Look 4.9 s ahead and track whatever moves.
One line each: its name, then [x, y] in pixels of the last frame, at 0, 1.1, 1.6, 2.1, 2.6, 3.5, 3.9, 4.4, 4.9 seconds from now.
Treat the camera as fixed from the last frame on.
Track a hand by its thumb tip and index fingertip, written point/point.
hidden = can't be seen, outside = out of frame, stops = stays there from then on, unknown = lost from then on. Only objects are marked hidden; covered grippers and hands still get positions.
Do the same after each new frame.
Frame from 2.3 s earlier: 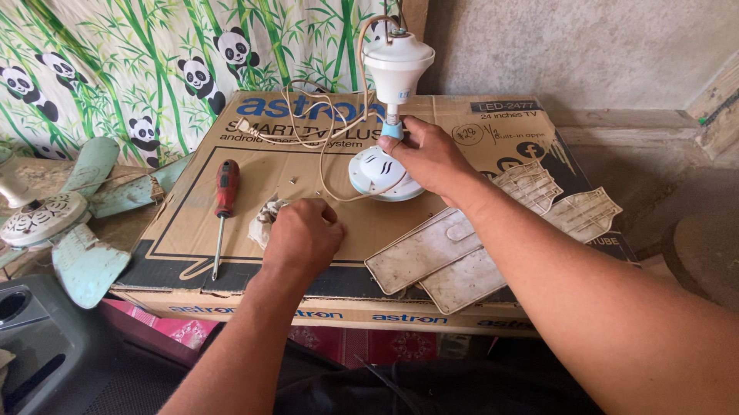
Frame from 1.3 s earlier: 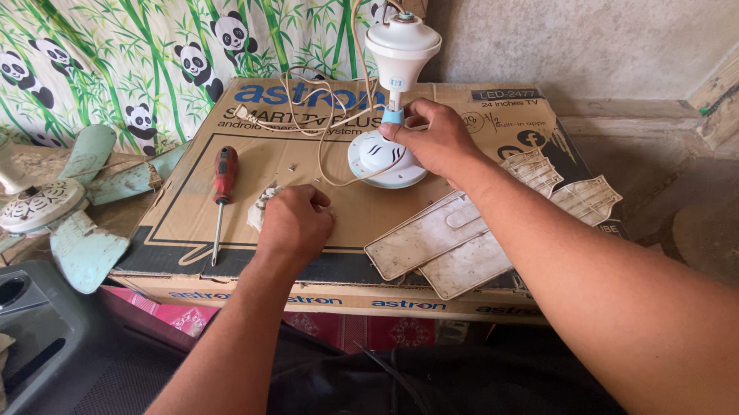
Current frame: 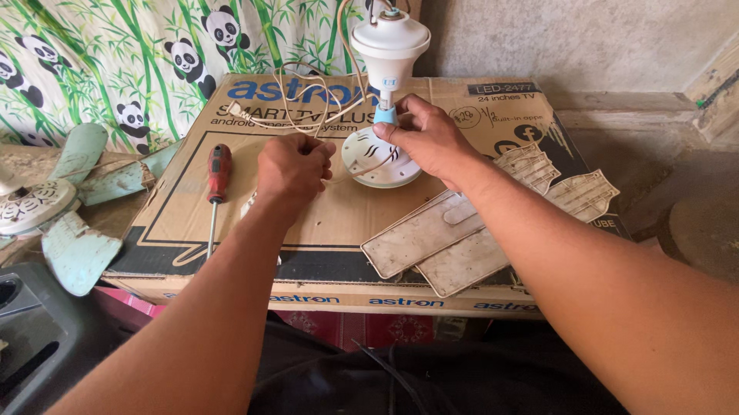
left hand: [330, 145]/[328, 157] [344, 163]/[339, 163] [345, 152]/[345, 155] [331, 173]/[332, 172] [355, 172]/[345, 172] [358, 174]/[349, 174] [356, 175]/[347, 174] [273, 162]/[276, 160] [281, 165]/[260, 174]
right hand: [378, 131]/[383, 122] [373, 132]/[370, 116] [368, 123]/[373, 121] [370, 125]/[363, 118] [366, 124]/[357, 109] [367, 125]/[358, 112] [366, 127]/[355, 113] [367, 124]/[362, 109] [372, 124]/[364, 112]

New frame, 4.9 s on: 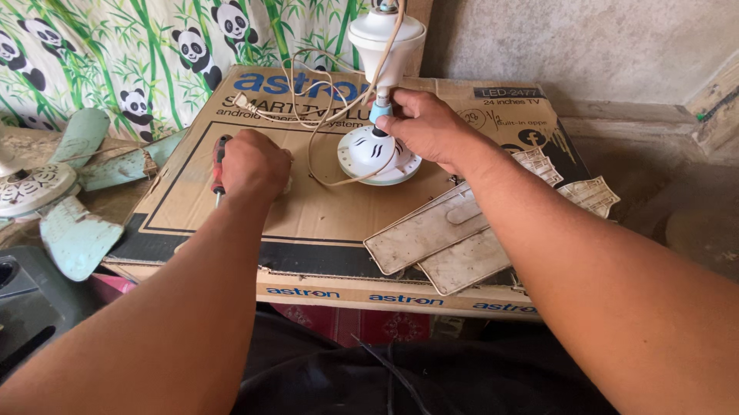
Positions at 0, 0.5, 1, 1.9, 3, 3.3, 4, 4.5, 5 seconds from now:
left hand: [287, 159]/[265, 167] [311, 140]/[311, 137] [361, 159]/[357, 159] [354, 167]/[350, 163] [350, 173]/[346, 167] [349, 168]/[344, 159] [357, 170]/[342, 171] [370, 178]/[332, 168] [376, 179]/[332, 155]
right hand: [380, 121]/[373, 110] [379, 122]/[371, 107] [372, 119]/[372, 106] [375, 122]/[376, 101] [375, 125]/[364, 107] [375, 124]/[363, 106] [368, 125]/[372, 123] [374, 134]/[378, 127] [375, 131]/[383, 123]

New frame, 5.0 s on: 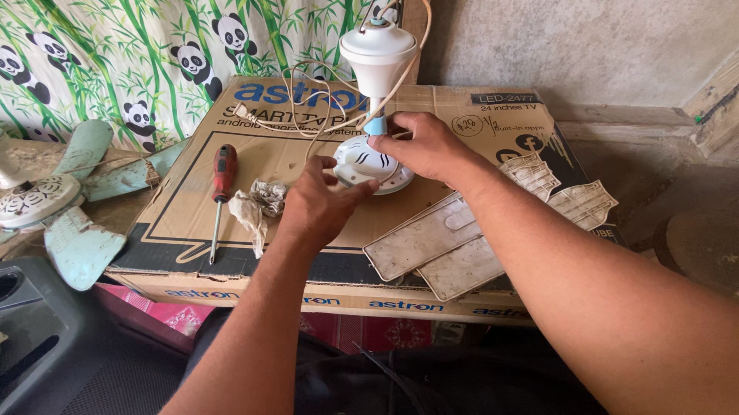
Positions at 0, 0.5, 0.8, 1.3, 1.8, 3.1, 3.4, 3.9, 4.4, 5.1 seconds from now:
left hand: [374, 188]/[330, 165] [367, 201]/[337, 158] [373, 208]/[339, 155] [380, 191]/[335, 147] [350, 185]/[322, 144] [328, 153]/[326, 150] [343, 156]/[339, 153] [345, 156]/[336, 160] [349, 165]/[348, 165] [366, 176]/[362, 173]
right hand: [372, 142]/[380, 133] [369, 136]/[397, 145] [371, 124]/[370, 107] [365, 130]/[372, 117] [367, 130]/[370, 119] [369, 111]/[383, 121] [370, 113]/[383, 123] [371, 116]/[380, 122] [375, 115]/[380, 119] [377, 115]/[377, 119]

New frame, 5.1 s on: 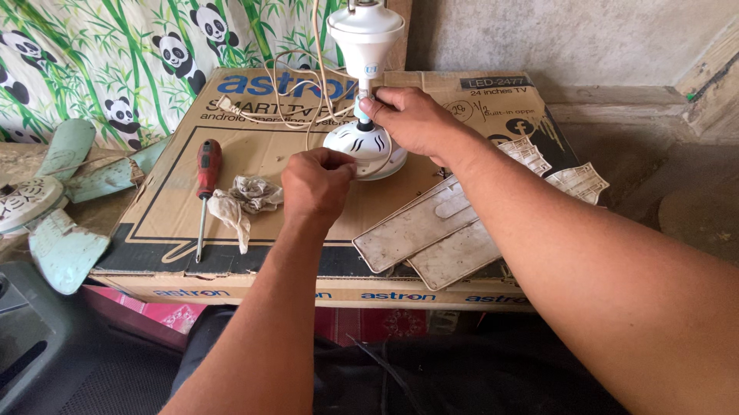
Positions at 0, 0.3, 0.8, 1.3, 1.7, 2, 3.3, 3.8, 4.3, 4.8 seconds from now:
left hand: [352, 166]/[349, 163] [350, 168]/[347, 162] [326, 148]/[323, 150] [350, 109]/[324, 98] [332, 118]/[326, 108] [339, 114]/[335, 102] [362, 140]/[350, 116] [358, 142]/[350, 116] stops
right hand: [361, 103]/[363, 107] [362, 104]/[362, 107] [364, 113]/[365, 105] [433, 124]/[432, 122] [459, 143]/[460, 137] [439, 144]/[442, 136] [412, 141]/[411, 137] [407, 142]/[405, 135] [406, 143]/[401, 136] [408, 124]/[403, 142]

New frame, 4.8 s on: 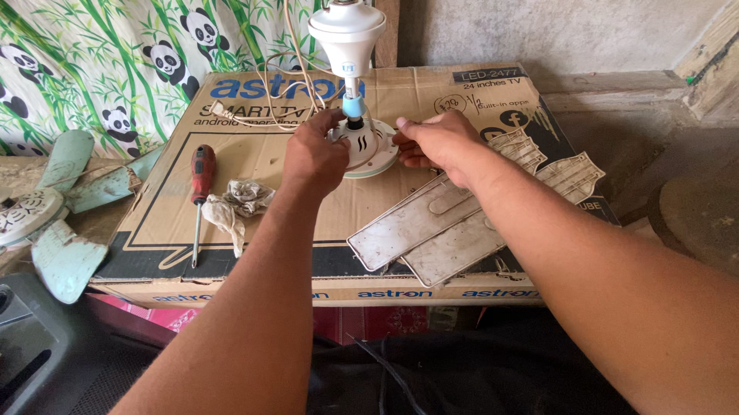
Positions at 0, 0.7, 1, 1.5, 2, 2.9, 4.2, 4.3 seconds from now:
white ceiling fan motor assembly with cord: [353, 107] [353, 107] [351, 105] [355, 106] [353, 108] [356, 107] [333, 167] [332, 170]
left hand: [346, 140]/[345, 113] [343, 143]/[344, 122] [342, 142]/[341, 121] [358, 165]/[345, 151] [359, 188]/[367, 173] [343, 154]/[321, 146] [324, 215]/[293, 203] [323, 217]/[290, 204]
right hand: [400, 122]/[396, 140] [447, 131]/[446, 143] [445, 182]/[449, 174] [440, 160]/[441, 160] [371, 152]/[370, 148] [375, 153]/[370, 144] [343, 236]/[380, 181] [343, 239]/[379, 184]

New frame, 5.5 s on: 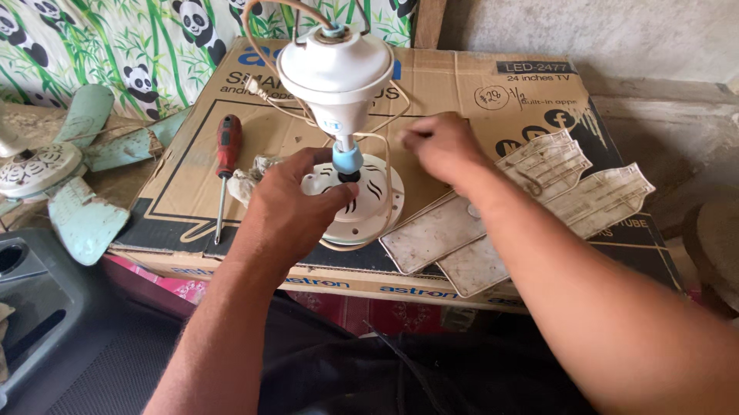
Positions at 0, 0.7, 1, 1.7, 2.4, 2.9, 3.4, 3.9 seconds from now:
left hand: [355, 189]/[342, 160] [352, 188]/[332, 157] [358, 190]/[326, 156] [331, 187]/[312, 168] [369, 181]/[355, 158] [368, 182]/[354, 160] [367, 182]/[354, 162] [368, 183]/[355, 156]
right hand: [399, 138]/[400, 136] [425, 152]/[421, 155] [407, 169]/[401, 169] [424, 183]/[418, 176] [423, 187]/[419, 178] [410, 205]/[406, 197] [413, 187]/[413, 187] [406, 198]/[409, 189]

